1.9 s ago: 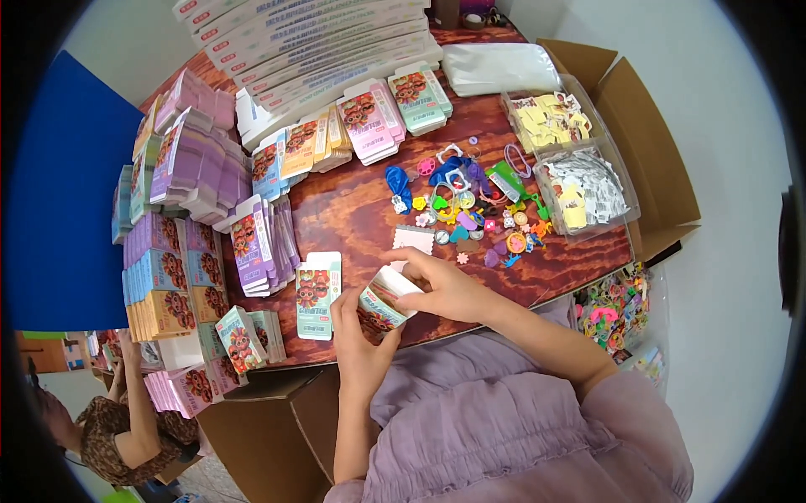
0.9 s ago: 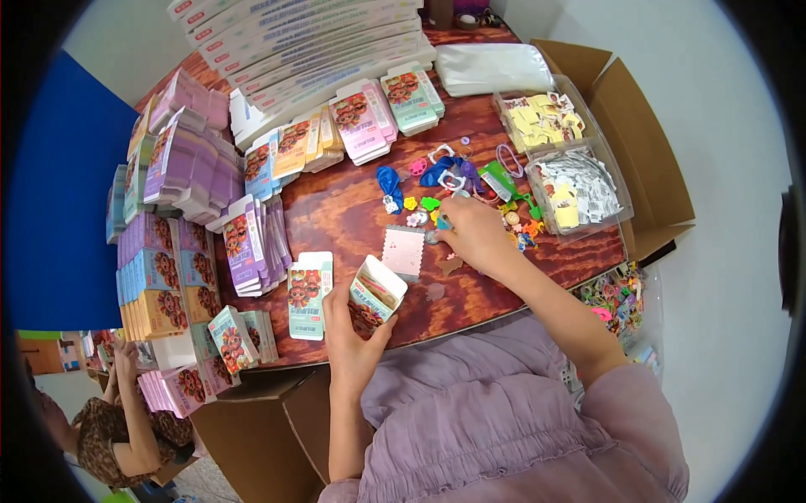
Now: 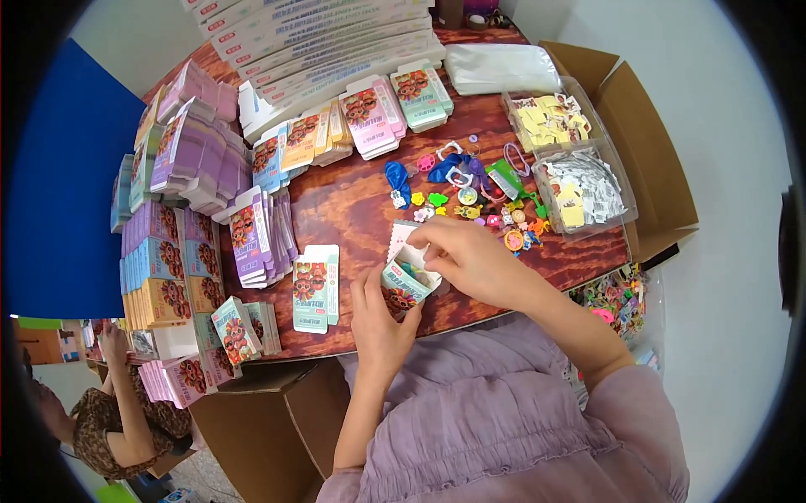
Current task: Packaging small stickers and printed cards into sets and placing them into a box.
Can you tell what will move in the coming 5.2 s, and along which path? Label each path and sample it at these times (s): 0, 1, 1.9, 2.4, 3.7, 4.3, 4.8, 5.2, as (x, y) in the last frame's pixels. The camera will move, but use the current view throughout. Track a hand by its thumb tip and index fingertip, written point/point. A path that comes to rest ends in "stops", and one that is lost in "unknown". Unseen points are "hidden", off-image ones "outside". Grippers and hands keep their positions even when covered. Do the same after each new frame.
mint green printed carton: (407, 282) (455, 270) (447, 275) (440, 274) (425, 278) (432, 297) (442, 321) (442, 322)
small yellow sticker: hidden (571, 202) (605, 194) (608, 195) hidden hidden hidden hidden
left hand: (416, 303)/(383, 265) (452, 297)/(431, 249) (446, 304)/(425, 252) (439, 303)/(416, 252) (438, 288)/(398, 253) (426, 312)/(397, 270) (427, 325)/(408, 289) (426, 329)/(407, 285)
right hand: (425, 267)/(422, 252) (577, 206)/(579, 204) (594, 198)/(602, 197) (608, 183)/(608, 189) (446, 274)/(438, 254) (452, 270)/(445, 263) (447, 298)/(444, 296) (450, 296)/(445, 291)

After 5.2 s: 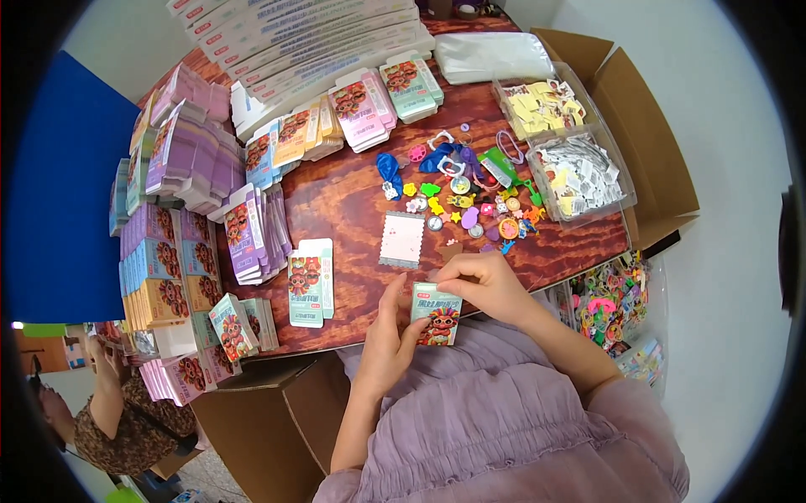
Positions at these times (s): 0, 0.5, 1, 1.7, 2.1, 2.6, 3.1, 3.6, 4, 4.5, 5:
mint green printed carton: (436, 314) (403, 323) (224, 324) stops
mint green printed carton: (310, 283) (310, 283) (305, 286) (394, 336) (400, 317) (407, 311) (417, 320) (419, 322) (413, 324) (367, 296) (355, 286)
left hand: (421, 322)/(400, 278) (380, 332)/(369, 296) (210, 335)/(195, 329) (413, 356)/(413, 314) (371, 307)/(392, 284) (391, 313)/(376, 290) (403, 318)/(381, 285) (407, 318)/(390, 283) (401, 317)/(389, 280) (403, 317)/(350, 264) (376, 305)/(329, 271)
right hand: (443, 288)/(439, 282) (430, 302)/(417, 293) (311, 299)/(299, 257) (384, 340)/(396, 323) (404, 282)/(396, 277) (417, 281)/(410, 269) (419, 292)/(413, 284) (419, 291)/(415, 287) (429, 307)/(413, 292) (396, 277)/(390, 273) (417, 267)/(394, 228)

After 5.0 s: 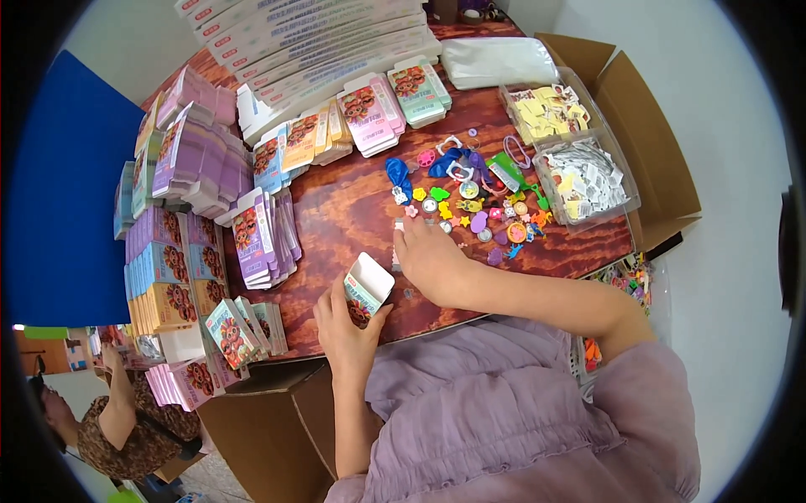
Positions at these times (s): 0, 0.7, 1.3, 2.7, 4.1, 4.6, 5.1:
mint green printed carton: (365, 290) (369, 290) (367, 291) (384, 282) (363, 292) (392, 303) (405, 303)
pink card packet: (401, 244) hidden hidden (397, 264) (367, 292) (393, 300) (407, 299)
thin pink loop: hidden hidden hidden hidden (449, 282) (452, 288) (463, 294)
left hand: (386, 309)/(339, 276) (386, 312)/(342, 276) (387, 313)/(342, 278) (406, 298)/(362, 265) (393, 312)/(350, 284) (406, 320)/(367, 290) (417, 321)/(380, 292)
right hand: (426, 271)/(403, 233) (419, 279)/(393, 247) (428, 275)/(397, 249) (406, 287)/(394, 255) (446, 284)/(447, 273) (454, 286)/(451, 269) (456, 281)/(458, 271)

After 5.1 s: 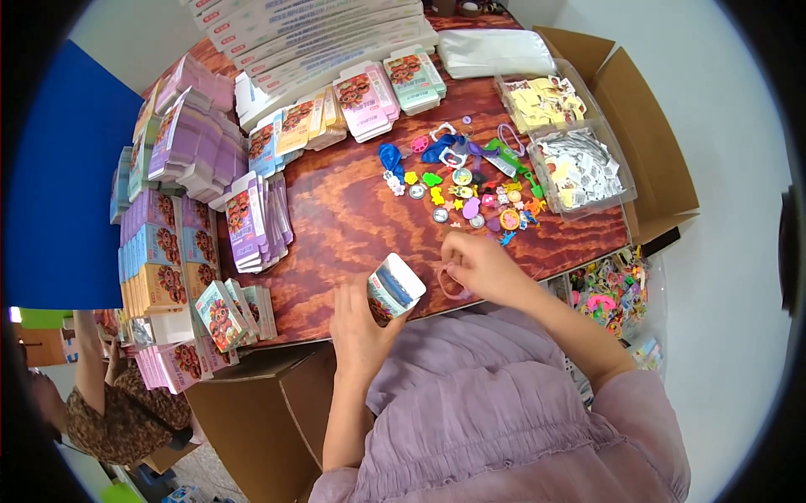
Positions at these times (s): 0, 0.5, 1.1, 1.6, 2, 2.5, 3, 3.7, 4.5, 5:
mint green printed carton: (394, 289) (407, 284) (422, 263) (445, 258) (434, 256) (429, 258) (436, 253) (437, 258) (410, 244) (439, 268)
pink card packet: (395, 284) (411, 273) (420, 255) (447, 255) (437, 252) (432, 253) (439, 250) hidden hidden hidden
thin pink loop: (453, 282) (427, 280) hidden hidden hidden hidden hidden hidden hidden hidden
small white sticker: hidden hidden hidden hidden hidden (572, 193) (590, 179) (520, 205) (417, 242) hidden
left hand: (406, 308)/(369, 278) (419, 304)/(384, 274) (438, 286)/(400, 253) (448, 284)/(422, 239) (447, 282)/(417, 238) (443, 285)/(413, 241) (447, 281)/(417, 238) (455, 272)/(416, 236) (443, 262)/(386, 233) (441, 286)/(410, 236)
right hand: (447, 268)/(448, 258) (423, 271)/(423, 259) (437, 285)/(441, 267) (568, 179)/(575, 175) (584, 170)/(580, 161) (571, 194)/(576, 189) (588, 173)/(589, 177) (453, 251)/(462, 248) (442, 248)/(438, 226) (463, 246)/(457, 228)

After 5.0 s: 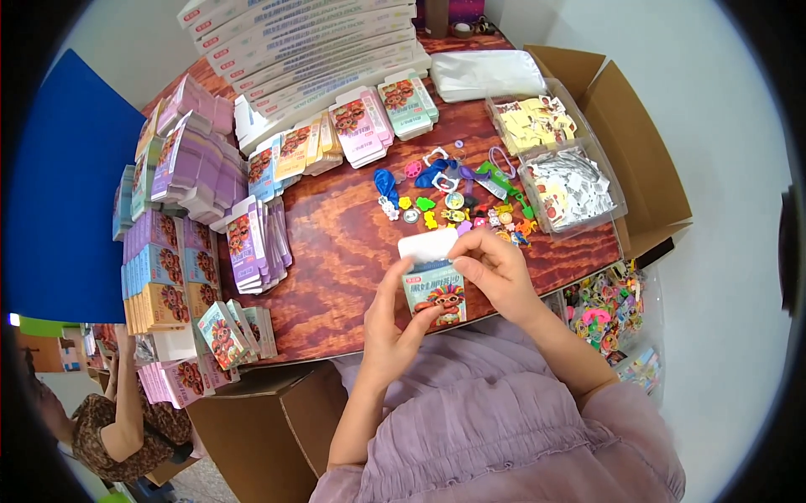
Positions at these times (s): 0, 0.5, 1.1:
mint green printed carton: (433, 289) (438, 304) (435, 307)
right hand: (456, 268)/(450, 250) (443, 275)/(440, 272) (442, 273)/(441, 271)

